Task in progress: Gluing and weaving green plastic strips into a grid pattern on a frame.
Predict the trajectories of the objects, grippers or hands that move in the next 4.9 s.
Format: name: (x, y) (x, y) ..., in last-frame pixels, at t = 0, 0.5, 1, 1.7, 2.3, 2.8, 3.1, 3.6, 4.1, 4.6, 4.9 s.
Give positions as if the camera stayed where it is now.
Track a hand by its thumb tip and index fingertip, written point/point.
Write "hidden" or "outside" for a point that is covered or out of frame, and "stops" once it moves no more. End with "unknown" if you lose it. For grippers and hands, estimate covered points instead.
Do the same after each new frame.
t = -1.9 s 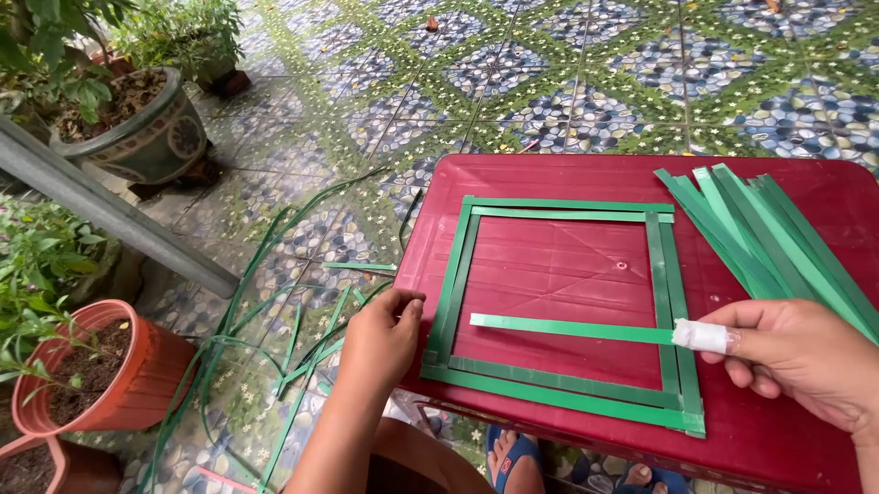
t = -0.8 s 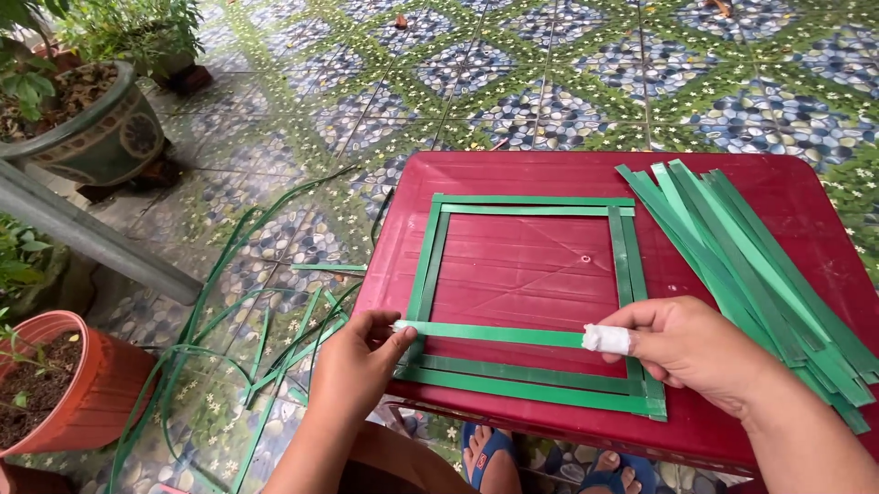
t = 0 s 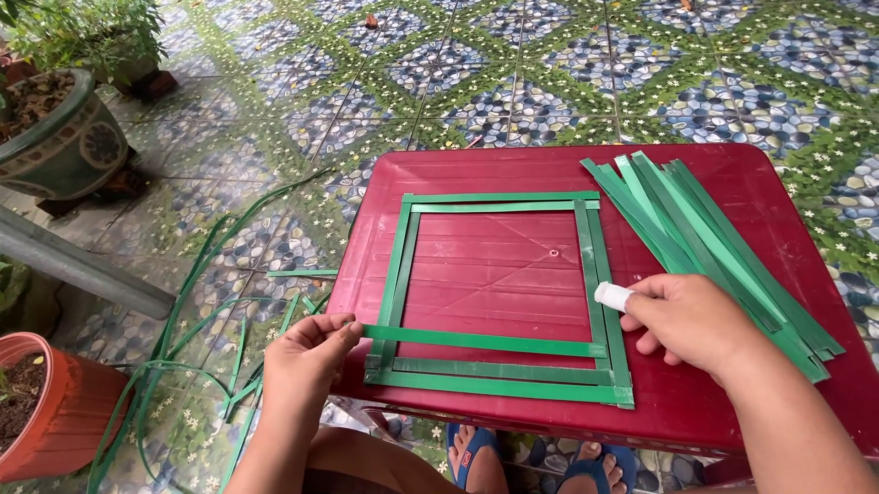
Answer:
bright green plastic strip: (478, 340) (468, 339) (467, 338) (460, 337) (477, 346) (481, 344) (488, 347) (493, 352) (516, 355) (536, 342) (541, 338)
left hand: (360, 327)/(352, 324) (347, 325)/(341, 323) (349, 325)/(347, 325) (337, 324)/(338, 320) (352, 324)/(352, 321) (354, 322)/(352, 321) (370, 326)/(369, 325) (377, 334)/(376, 336) (390, 340)/(387, 340) (378, 343)/(380, 331) (391, 348)/(387, 333)
right hand: (632, 300)/(618, 302) (631, 298)/(619, 303) (633, 299)/(616, 304) (633, 301)/(617, 302) (630, 300)/(616, 306) (629, 302)/(616, 309) (630, 301)/(616, 309) (620, 302)/(602, 297) (521, 363)/(508, 343) (541, 348)/(523, 331) (543, 343)/(528, 331)

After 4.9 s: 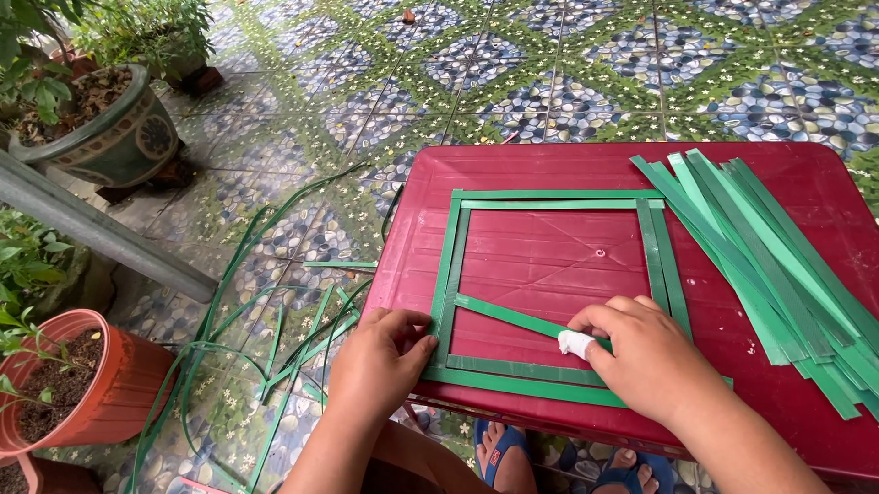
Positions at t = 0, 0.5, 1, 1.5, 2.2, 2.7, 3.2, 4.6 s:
bright green plastic strip: (585, 339) (588, 344) (584, 352) (584, 351) (582, 349) (587, 335) (587, 337) (548, 333)
square frame of green plastic strips: (555, 294) (555, 294) (555, 294) (555, 294) (553, 292) (563, 287) (563, 277) (556, 281)
left hand: (431, 340)/(427, 326) (432, 340)/(430, 322) (433, 339)/(435, 323) (433, 341)/(432, 320) (423, 329)/(418, 306) (436, 319)/(453, 307) (430, 321)/(450, 297) (457, 340)/(440, 294)
right hand: (588, 345)/(571, 331) (584, 352)/(572, 334) (582, 361)/(564, 346) (585, 350)/(558, 346) (565, 350)/(539, 346) (580, 338)/(550, 328) (582, 343)/(552, 334) (593, 340)/(568, 299)

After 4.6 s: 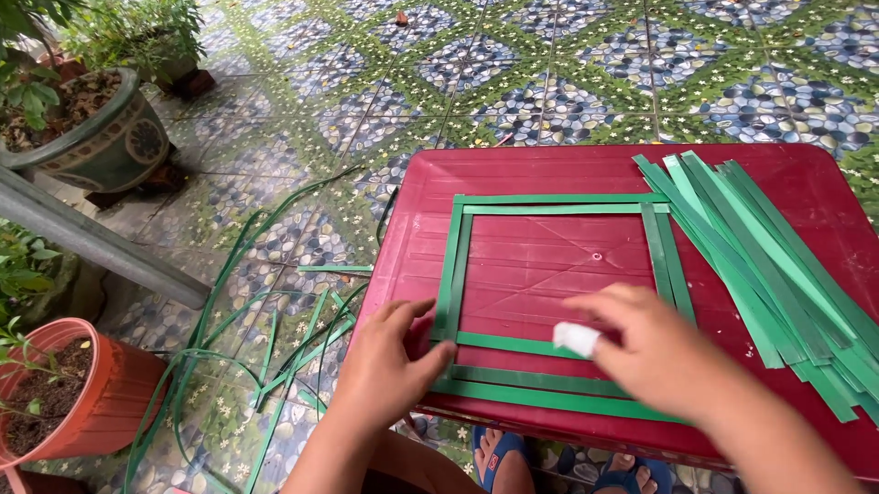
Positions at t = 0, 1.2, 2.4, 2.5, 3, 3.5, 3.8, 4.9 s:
dark green plastic strip: hidden hidden (658, 243) (662, 242) (628, 247) (562, 300) (546, 312) (586, 275)
left hand: (452, 346)/(434, 300) (500, 393)/(481, 330) (430, 335)/(415, 297) (424, 330)/(412, 297) (402, 323)/(405, 303) (395, 325)/(407, 315) (397, 320)/(410, 320) (461, 394)/(431, 306)
right hand: (590, 345)/(564, 303) (757, 268)/(752, 261) (701, 272)/(686, 278) (706, 270)/(690, 274) (691, 291)/(685, 306) (679, 310)/(659, 313) (664, 315)/(645, 321) (702, 292)/(678, 283)

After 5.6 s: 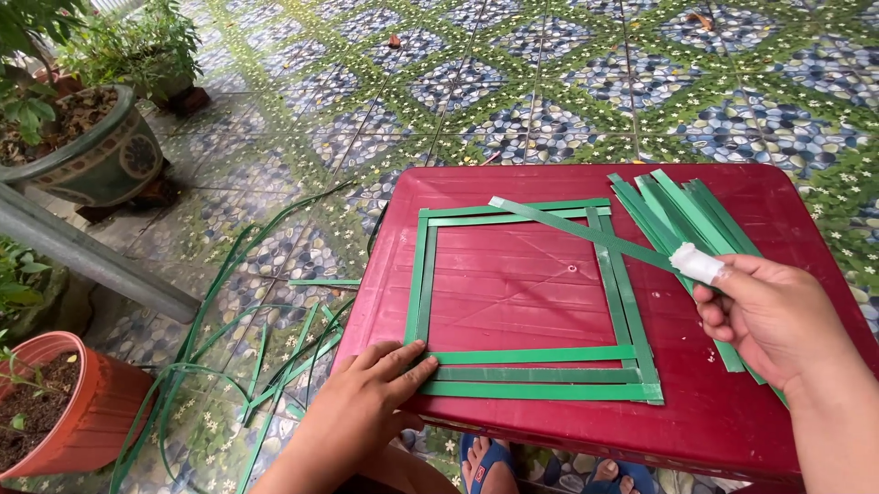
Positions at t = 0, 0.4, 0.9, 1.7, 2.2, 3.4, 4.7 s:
bright green plastic strip: (519, 355) (519, 355) (519, 355) (510, 342) (511, 344) (496, 327) (496, 327)
dark green plastic strip: (611, 243) (608, 244) (598, 230) (679, 178) (670, 179) (525, 293) (529, 338)
left hand: (420, 420)/(434, 361) (482, 436)/(466, 346) (570, 398)/(533, 337) (568, 372)/(563, 339) (566, 371)/(563, 352) (430, 247)/(427, 263) (415, 290)/(408, 297)
right hand: (710, 273)/(692, 265) (705, 272)/(688, 266) (691, 265)/(683, 262) (675, 288)/(665, 275) (673, 284)/(663, 271) (647, 330)/(617, 319) (656, 348)/(623, 350)

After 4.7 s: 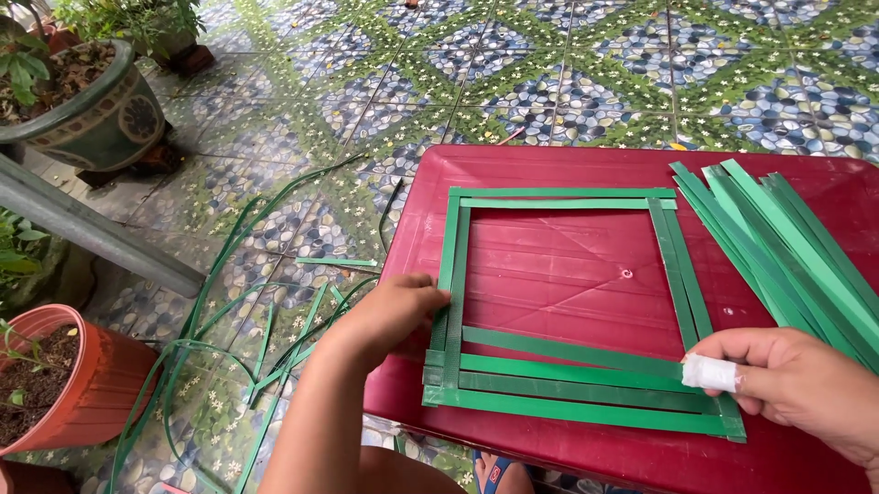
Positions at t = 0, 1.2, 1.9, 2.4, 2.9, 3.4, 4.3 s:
dark green plastic strip: (571, 353) (569, 345) (570, 356) (556, 357) (555, 356) (563, 359) (589, 356)
left hand: (447, 297)/(440, 306) (443, 304)/(459, 311) (451, 316)/(421, 285) (672, 377)/(657, 354) (654, 368)/(659, 355) (683, 374)/(679, 364) (639, 313)/(628, 291)
right hand: (724, 376)/(683, 374) (694, 361)/(658, 355) (702, 323)/(686, 326) (721, 327)/(697, 339) (727, 326)/(702, 341) (727, 325)/(700, 332) (867, 337)/(878, 344)

